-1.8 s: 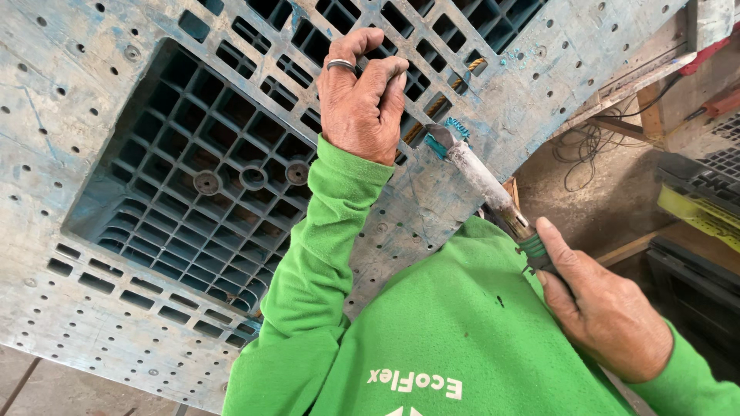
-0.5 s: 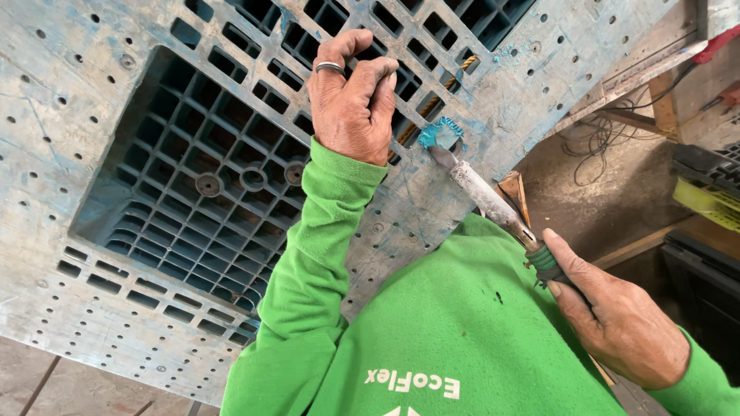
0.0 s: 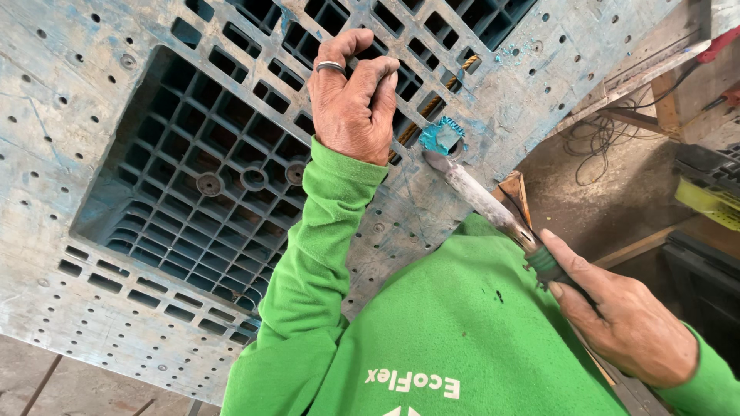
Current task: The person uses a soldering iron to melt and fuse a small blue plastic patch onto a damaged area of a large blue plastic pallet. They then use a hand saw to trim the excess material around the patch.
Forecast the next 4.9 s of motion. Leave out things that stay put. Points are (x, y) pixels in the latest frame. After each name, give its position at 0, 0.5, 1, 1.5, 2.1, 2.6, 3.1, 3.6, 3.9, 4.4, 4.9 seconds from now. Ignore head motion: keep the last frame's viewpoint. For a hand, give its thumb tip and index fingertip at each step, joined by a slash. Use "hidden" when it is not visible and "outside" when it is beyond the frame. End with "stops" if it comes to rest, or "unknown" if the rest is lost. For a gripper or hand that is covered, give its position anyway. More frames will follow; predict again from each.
soldering iron with green handle: (518, 232) (526, 202) (531, 170) (528, 144) (518, 129) (524, 135) (512, 140) (521, 147) (525, 155) (509, 160) (509, 167)
left hand: (389, 76)/(387, 63) (384, 77)/(380, 64) (370, 72)/(365, 60) (329, 85)/(321, 79) (357, 227)/(343, 224) (356, 214)/(337, 211) (318, 179)/(289, 178) (309, 167)/(283, 165) (311, 170)/(284, 168) (323, 157)/(289, 149) (365, 80)/(369, 78)
right hand: (551, 290)/(547, 229) (561, 261)/(559, 197) (582, 219)/(569, 160) (589, 180)/(555, 121) (592, 146)/(538, 100) (612, 158)/(552, 106) (584, 166)/(526, 110) (599, 186)/(547, 124) (596, 192)/(548, 131) (559, 202)/(533, 139) (550, 219)/(539, 150)

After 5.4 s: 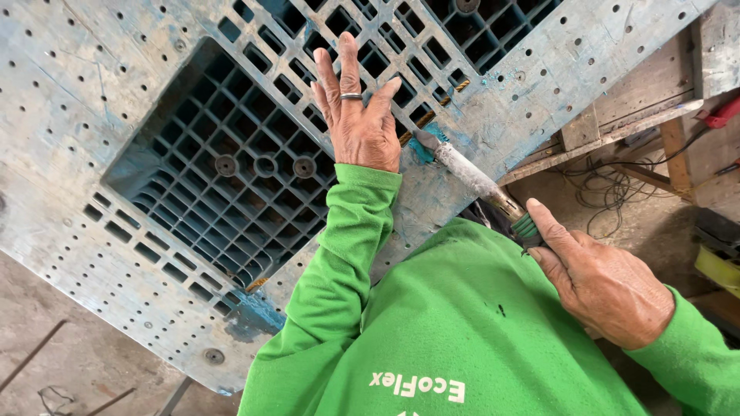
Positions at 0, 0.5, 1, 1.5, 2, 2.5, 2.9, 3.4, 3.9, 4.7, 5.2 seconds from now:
soldering iron with green handle: (505, 205) (493, 203) (500, 206) (504, 207) (509, 215) (514, 205) (516, 213) (520, 203) (511, 204) (499, 205) (497, 204)
left hand: (384, 97)/(399, 88) (394, 98)/(402, 86) (401, 97)/(405, 87) stops
right hand: (530, 259)/(532, 192) (514, 261)/(526, 196) (513, 263)/(530, 204) (520, 262)/(537, 204) (526, 271)/(543, 214) (533, 266)/(544, 204) (538, 275)/(550, 215) (542, 264)/(556, 207) (532, 269)/(546, 210) (514, 261)/(530, 198) (512, 260)/(523, 198)

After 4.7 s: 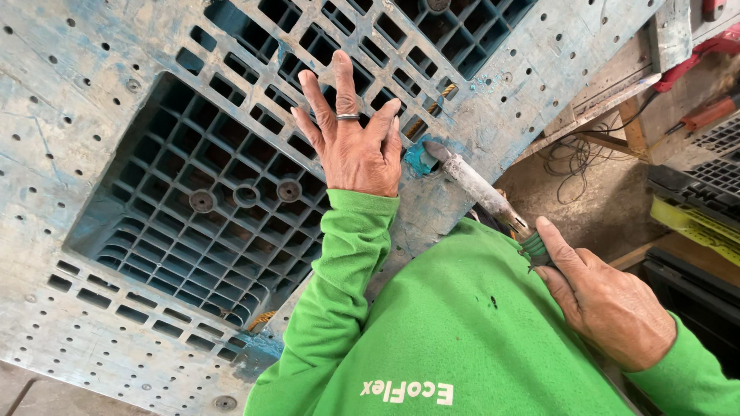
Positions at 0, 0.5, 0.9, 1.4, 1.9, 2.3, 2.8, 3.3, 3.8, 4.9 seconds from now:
soldering iron with green handle: (512, 221) (511, 221) (505, 236) (516, 234) (517, 238) (511, 240) (505, 228) (509, 219) (503, 223) (510, 237)
right hand: (536, 278)/(543, 211) (536, 278)/(537, 213) (536, 296)/(534, 228) (541, 296)/(543, 231) (547, 299)/(546, 236) (538, 300)/(536, 233) (533, 288)/(535, 223) (533, 279)/(536, 209) (535, 280)/(533, 216) (536, 294)/(540, 236)

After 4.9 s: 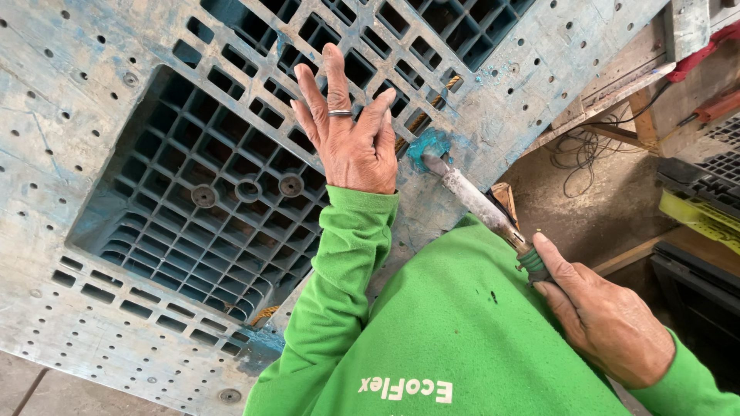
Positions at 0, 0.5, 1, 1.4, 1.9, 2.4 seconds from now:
soldering iron with green handle: (511, 235) (522, 223) (501, 218) (521, 212) (511, 240) (516, 223)
left hand: (392, 108)/(398, 102) (391, 110)/(398, 102) (315, 145)/(319, 131) (318, 138)/(324, 128) (320, 136)/(331, 126) (323, 135)/(334, 126)
right hand: (537, 292)/(542, 233) (542, 280)/(551, 219) (535, 280)/(537, 223) (547, 268)/(551, 211) (543, 301)/(541, 241) (540, 283)/(543, 215)

